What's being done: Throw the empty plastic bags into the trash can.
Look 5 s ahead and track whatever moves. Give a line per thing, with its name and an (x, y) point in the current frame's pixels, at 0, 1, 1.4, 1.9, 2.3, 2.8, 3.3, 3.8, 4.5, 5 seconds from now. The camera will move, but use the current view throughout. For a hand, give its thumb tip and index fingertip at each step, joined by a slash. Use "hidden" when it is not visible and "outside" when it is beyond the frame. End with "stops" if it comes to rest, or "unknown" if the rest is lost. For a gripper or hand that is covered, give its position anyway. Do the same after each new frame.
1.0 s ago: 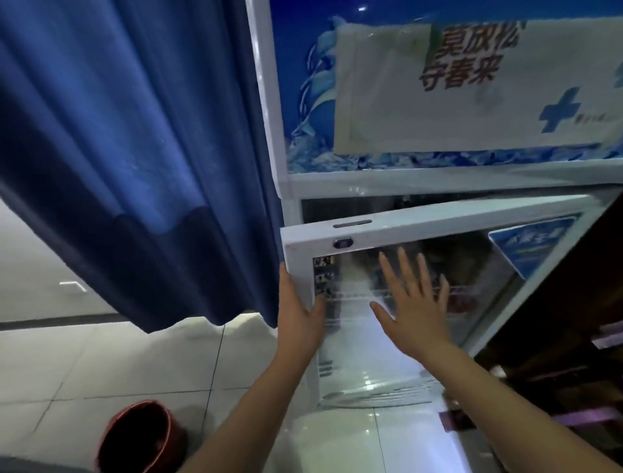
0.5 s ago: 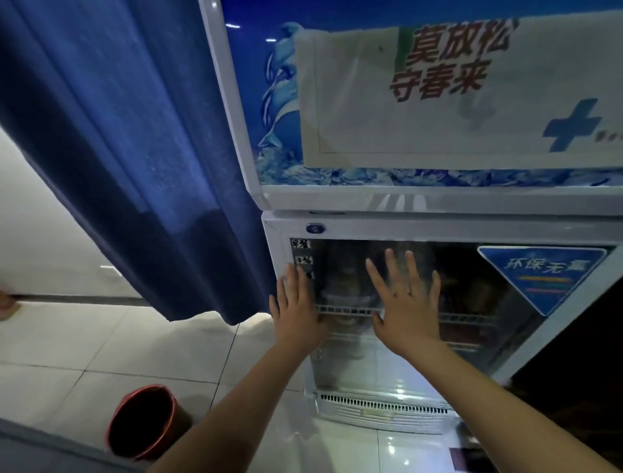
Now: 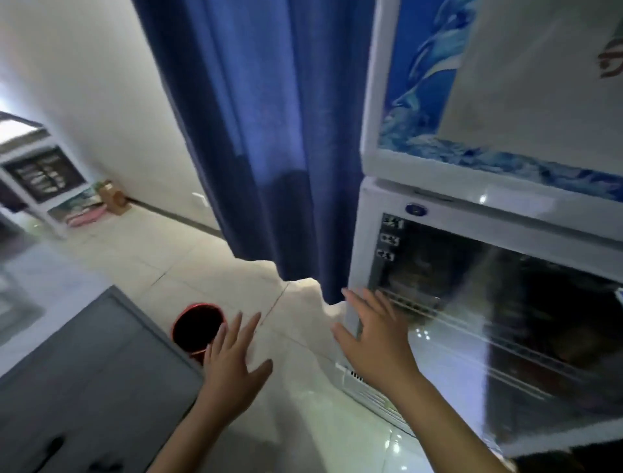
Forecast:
left hand: (277, 356)/(260, 308) outside outside outside outside outside outside outside outside outside
right hand: (335, 318)/(346, 283) outside outside outside outside outside outside outside outside outside

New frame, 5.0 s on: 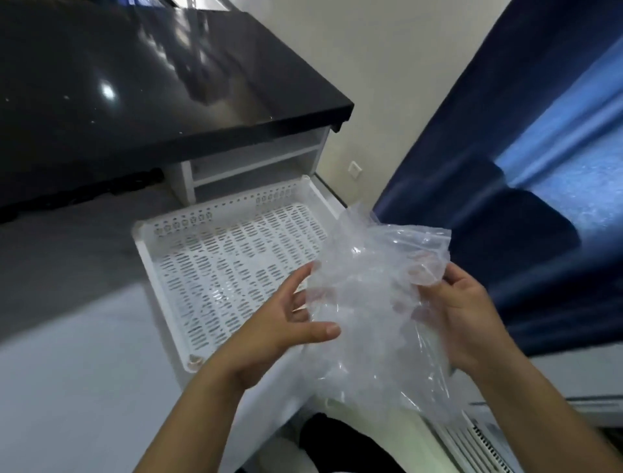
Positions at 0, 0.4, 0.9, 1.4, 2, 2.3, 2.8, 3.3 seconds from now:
clear plastic zip bag: (389, 317) (442, 339) (515, 348) (504, 297) (476, 257) (446, 249) (392, 277) (334, 299)
crinkled clear plastic bag: (365, 317) (423, 339) (504, 340) (501, 293) (473, 256) (443, 251) (387, 281) (331, 302)
left hand: (344, 329)/(323, 260) (420, 343)/(414, 298) (523, 336)/(526, 315) (519, 269)/(500, 241) (487, 241)/(488, 226) (469, 247)/(452, 228) (402, 275)/(386, 266) (342, 301)/(330, 292)
right hand: (408, 274)/(403, 259) (471, 292)/(447, 281) (536, 312)/(528, 308) (516, 293)/(510, 251) (481, 246)/(486, 241) (458, 233)/(451, 231) (421, 251)/(414, 253) (381, 302)/(373, 295)

